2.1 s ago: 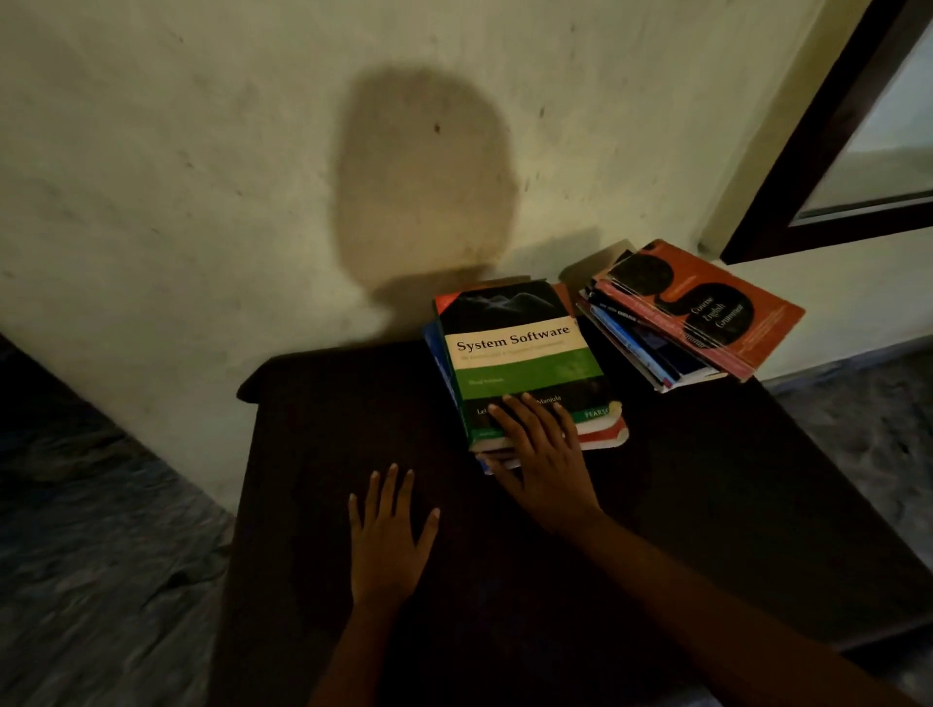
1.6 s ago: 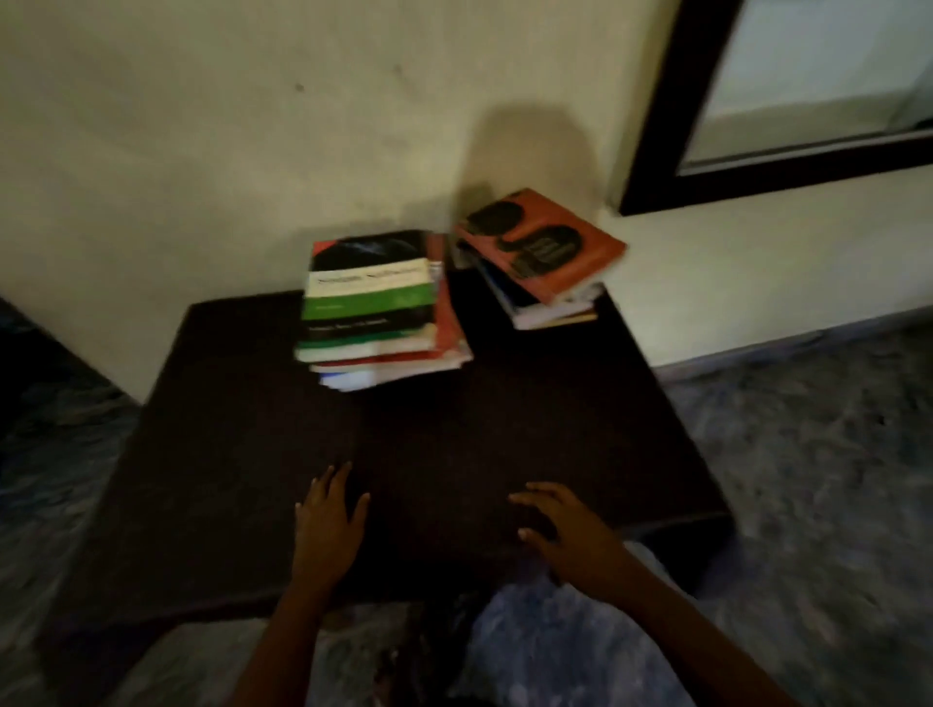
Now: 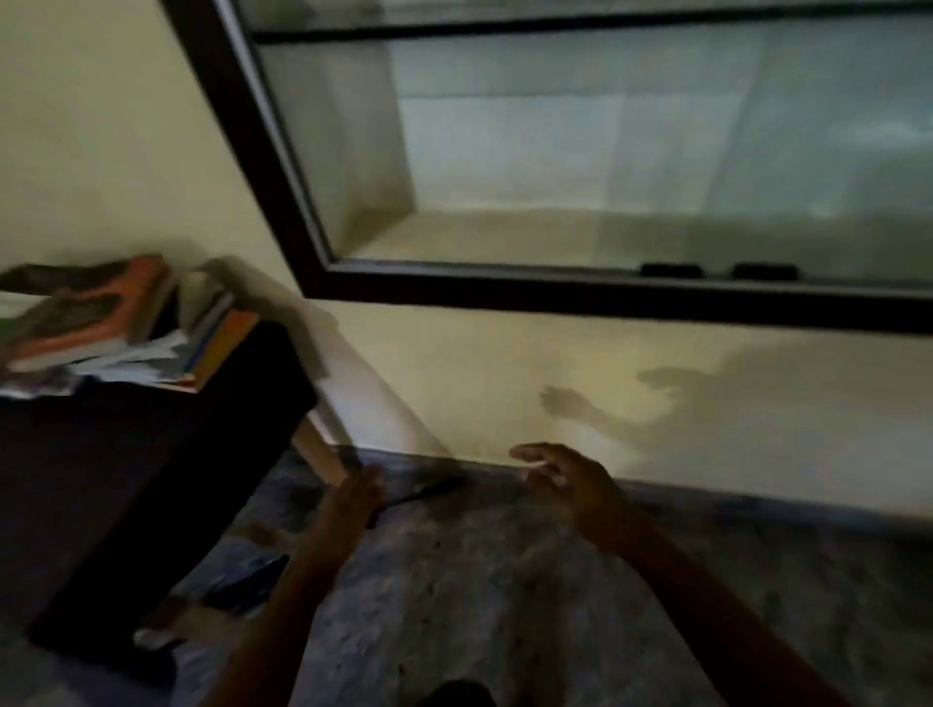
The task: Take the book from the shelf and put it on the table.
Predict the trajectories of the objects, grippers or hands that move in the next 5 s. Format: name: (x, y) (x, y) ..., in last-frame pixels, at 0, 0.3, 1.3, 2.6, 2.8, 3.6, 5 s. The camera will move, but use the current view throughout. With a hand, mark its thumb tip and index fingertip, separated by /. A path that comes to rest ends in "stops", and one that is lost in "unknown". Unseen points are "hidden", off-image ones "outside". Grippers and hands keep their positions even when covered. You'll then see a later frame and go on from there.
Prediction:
left hand: (380, 460)/(381, 440) (341, 223)/(326, 190) outside outside outside unknown
right hand: (514, 455)/(505, 440) (413, 168)/(392, 141) outside outside outside unknown

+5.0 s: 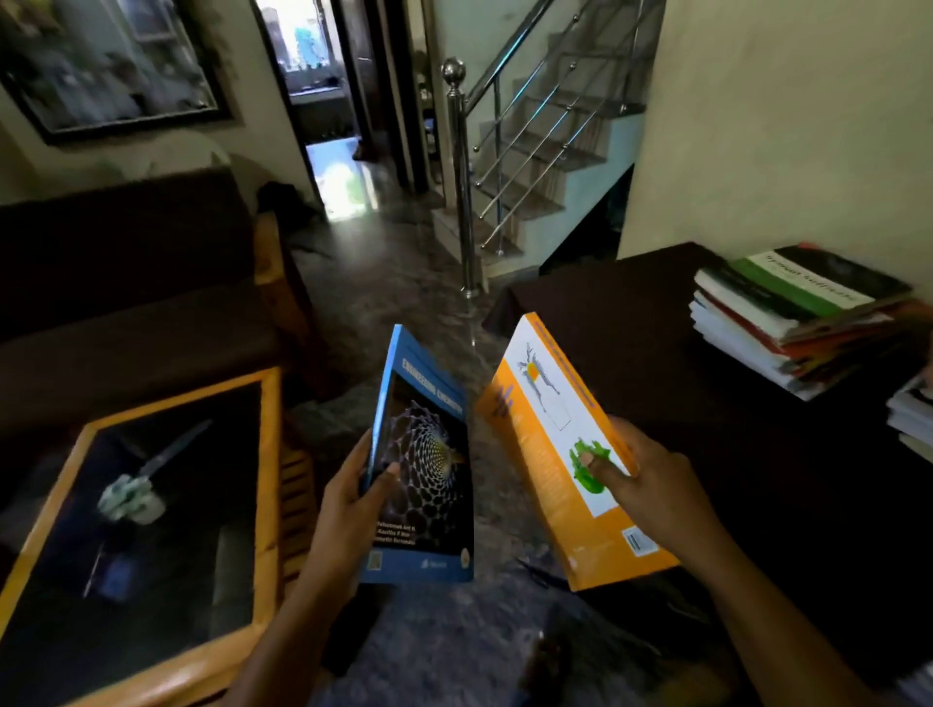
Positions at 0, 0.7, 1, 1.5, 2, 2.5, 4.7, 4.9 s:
blue Engineering Chemistry book: (423, 464) (683, 231) (791, 233) (755, 267) hidden hidden hidden hidden
orange and blue engineering textbook: (571, 452) (783, 271) (860, 288) (827, 265) (786, 266) (795, 277) hidden outside
left hand: (403, 449)/(395, 405) (663, 223)/(682, 205) (770, 214)/(791, 195) (767, 249)/(788, 237) (728, 235)/(748, 243) (723, 251)/(743, 263) unknown
right hand: (585, 441)/(592, 402) (775, 247)/(818, 224) (825, 229)/(881, 223) (784, 236)/(811, 229) (703, 260)/(741, 264) (707, 270)/(739, 284) unknown

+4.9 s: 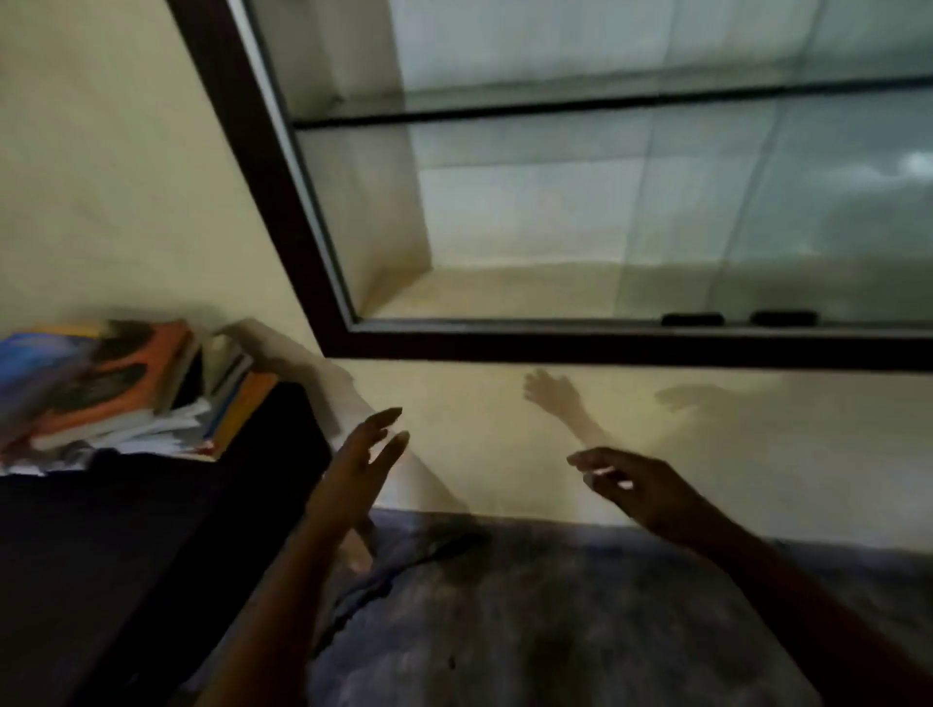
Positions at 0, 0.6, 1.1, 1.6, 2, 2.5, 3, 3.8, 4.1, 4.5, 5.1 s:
left hand: (405, 437)/(404, 406) outside outside outside outside outside unknown
right hand: (574, 473)/(564, 458) outside outside outside outside outside outside outside outside outside outside

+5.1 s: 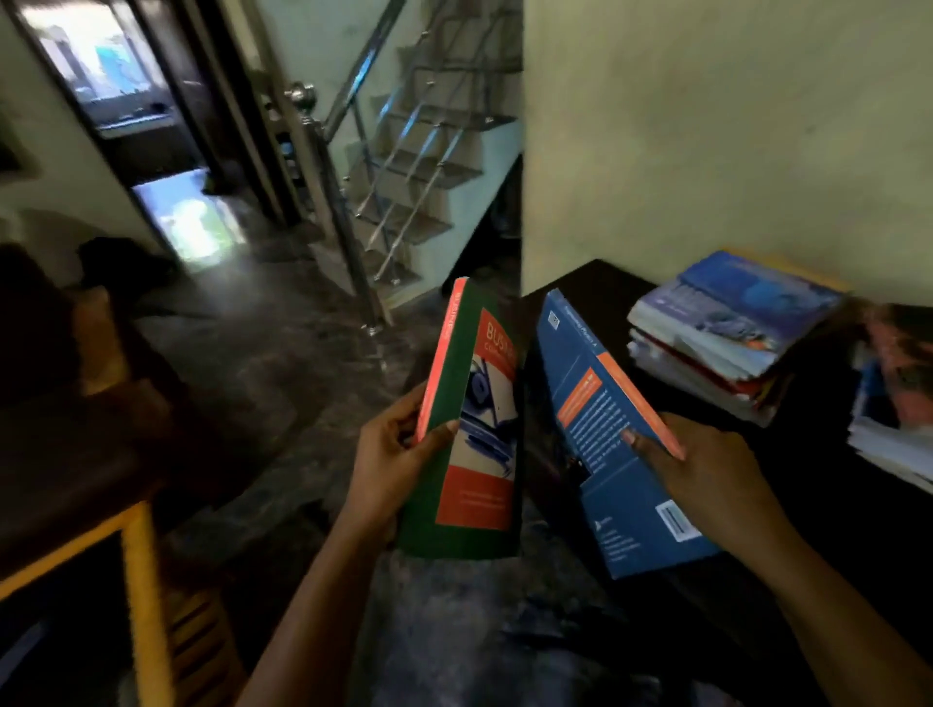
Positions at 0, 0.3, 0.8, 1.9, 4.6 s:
green and coral Business book: (471, 426) (556, 312) (761, 265) (668, 284) hidden
navy Engineering Physics book: (612, 442) (652, 332) (768, 236) (704, 248) outside
left hand: (458, 418)/(450, 376) (545, 305)/(553, 279) (732, 249)/(744, 231) (666, 271)/(695, 283) outside
right hand: (624, 426)/(635, 442) (674, 353)/(688, 369) (837, 300)/(867, 318) (642, 306)/(687, 304) unknown

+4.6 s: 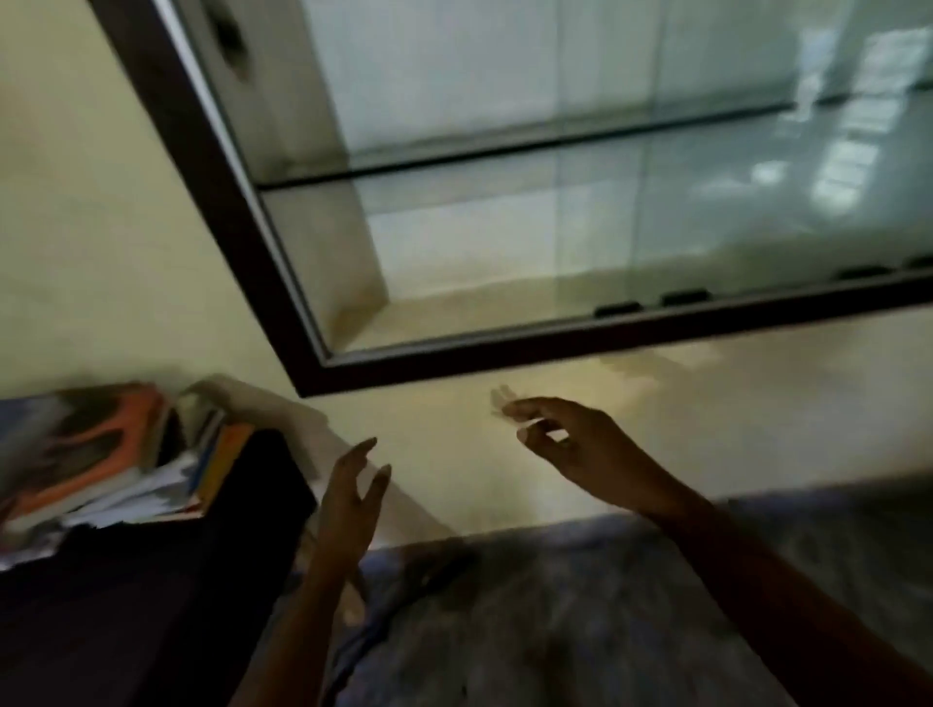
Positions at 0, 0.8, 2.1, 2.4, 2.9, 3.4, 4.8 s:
left hand: (372, 441)/(360, 413) outside outside outside outside unknown
right hand: (508, 417)/(492, 395) outside outside outside outside outside outside

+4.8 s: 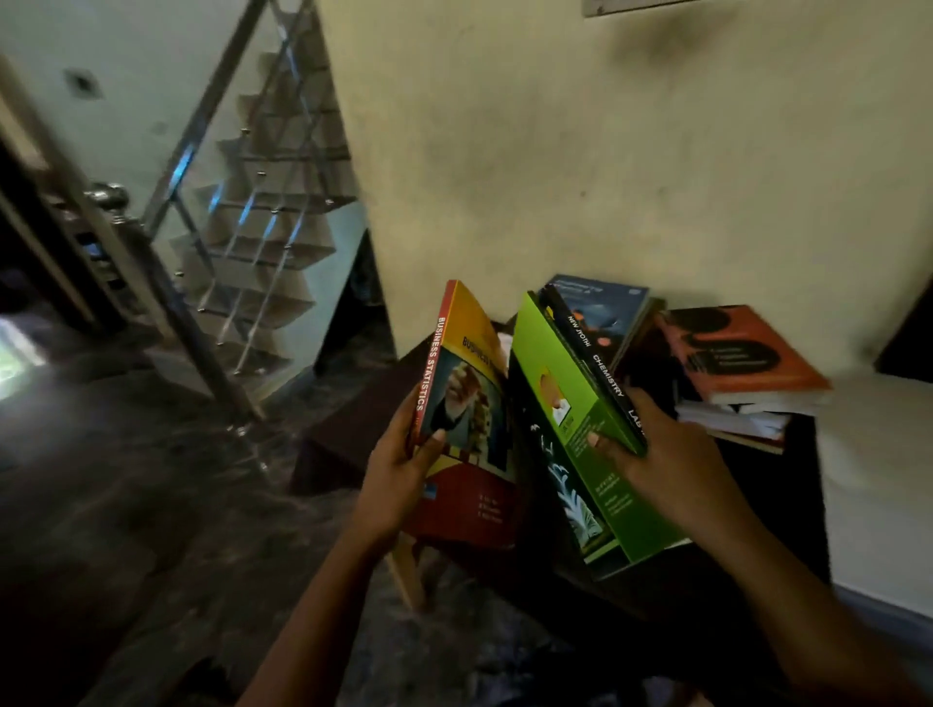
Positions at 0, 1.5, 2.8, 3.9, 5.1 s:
red and yellow Business Statistics book: (466, 420) (503, 353) (503, 353) hidden hidden
lime green book and Chemistry lab manual: (586, 430) (525, 285) (529, 295) hidden hidden
left hand: (446, 426)/(438, 377) (476, 295)/(512, 296) (479, 319)/(503, 326) outside unknown
right hand: (583, 425)/(606, 374) (488, 332)/(511, 304) (503, 343)/(513, 322) unknown

